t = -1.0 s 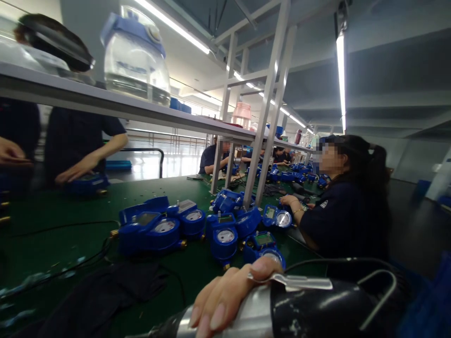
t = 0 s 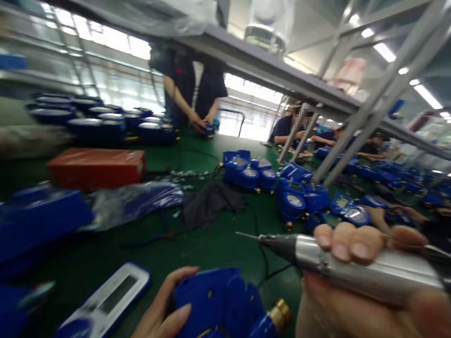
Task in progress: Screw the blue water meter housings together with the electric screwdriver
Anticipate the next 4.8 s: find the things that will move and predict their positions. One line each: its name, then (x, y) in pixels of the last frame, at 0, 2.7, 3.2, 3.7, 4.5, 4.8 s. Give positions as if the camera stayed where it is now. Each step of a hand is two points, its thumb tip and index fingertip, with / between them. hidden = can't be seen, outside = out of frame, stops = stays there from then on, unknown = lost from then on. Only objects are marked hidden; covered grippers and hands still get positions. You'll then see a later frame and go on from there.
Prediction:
silver and black electric screwdriver: (373, 269) hidden (210, 300) (214, 306) outside outside
blue water meter housing: (218, 310) hidden hidden (197, 325) outside outside

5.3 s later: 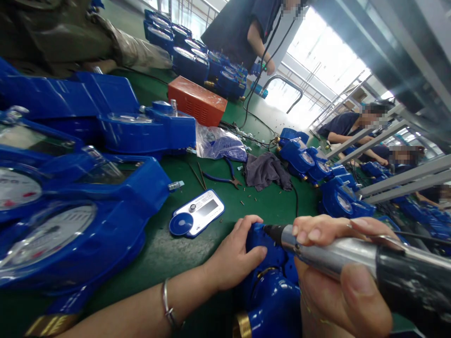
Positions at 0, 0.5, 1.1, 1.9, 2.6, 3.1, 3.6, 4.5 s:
right hand: (353, 273)/(367, 230) (346, 266)/(359, 223) (352, 271)/(364, 227) (347, 273)/(360, 228) (346, 270)/(360, 226) (349, 278)/(365, 231) (345, 272)/(361, 234) (345, 272)/(359, 234)

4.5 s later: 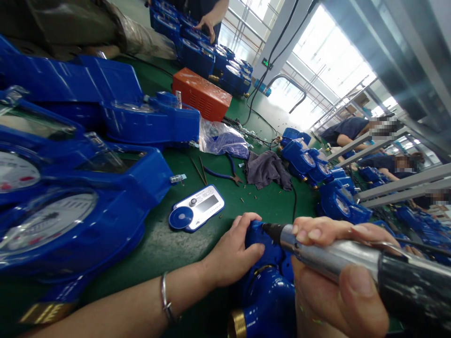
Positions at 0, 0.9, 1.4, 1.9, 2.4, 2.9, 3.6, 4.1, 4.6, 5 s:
silver and black electric screwdriver: (372, 267) (371, 263) (368, 263) (370, 255) (374, 271) (369, 263) (369, 262) (370, 263) (382, 271) (362, 256)
right hand: (351, 271)/(365, 235) (358, 280)/(375, 233) (347, 282)/(366, 232) (350, 270)/(364, 225) (356, 283)/(380, 243) (348, 280)/(365, 231) (345, 269)/(368, 238) (349, 267)/(371, 240) (373, 290)/(387, 242) (342, 281)/(363, 231)

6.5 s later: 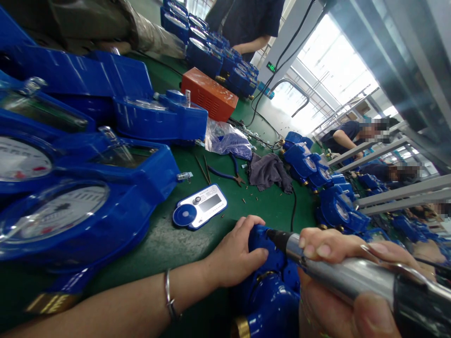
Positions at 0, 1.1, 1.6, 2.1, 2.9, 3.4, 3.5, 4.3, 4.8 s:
silver and black electric screwdriver: (385, 286) (385, 280) (385, 279) (388, 285) (398, 281) (420, 303) (439, 321) outside (406, 268)
blue water meter housing: (270, 286) (270, 288) (269, 287) (269, 287) (269, 288) (272, 286) (274, 283) (275, 269) (275, 270)
left hand: (264, 253)/(264, 228) (263, 254)/(265, 228) (262, 253)/(265, 228) (261, 254)/(264, 229) (261, 253)/(264, 228) (261, 251)/(263, 226) (261, 248)/(262, 224) (269, 238)/(258, 219) (265, 239)/(258, 220)
right hand: (371, 302)/(394, 258) (365, 281)/(393, 238) (373, 291)/(386, 254) (338, 281)/(379, 258) (350, 288)/(370, 249) (449, 316)/(442, 293) outside outside/(450, 260) (391, 269)/(400, 247)

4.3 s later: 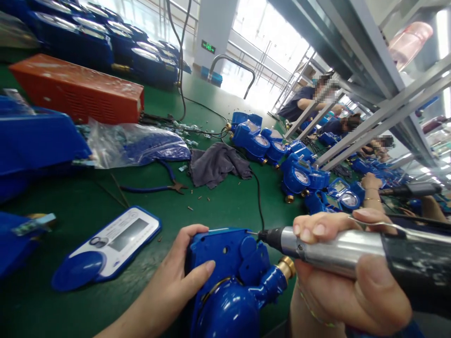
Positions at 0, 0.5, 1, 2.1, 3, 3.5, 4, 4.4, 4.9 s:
silver and black electric screwdriver: (373, 254) (330, 248) (325, 259) (329, 254) (322, 253) (327, 246) stops
left hand: (213, 256)/(204, 234) (209, 259)/(204, 235) (209, 261)/(205, 237) (209, 264)/(206, 237) (209, 266)/(206, 239) stops
right hand: (367, 262)/(367, 221) (317, 256)/(325, 222) (309, 272)/(322, 233) (318, 270)/(326, 230) (315, 275)/(322, 233) (323, 265)/(325, 222) (320, 265)/(327, 226) (322, 260)/(323, 230) (319, 263)/(323, 227)

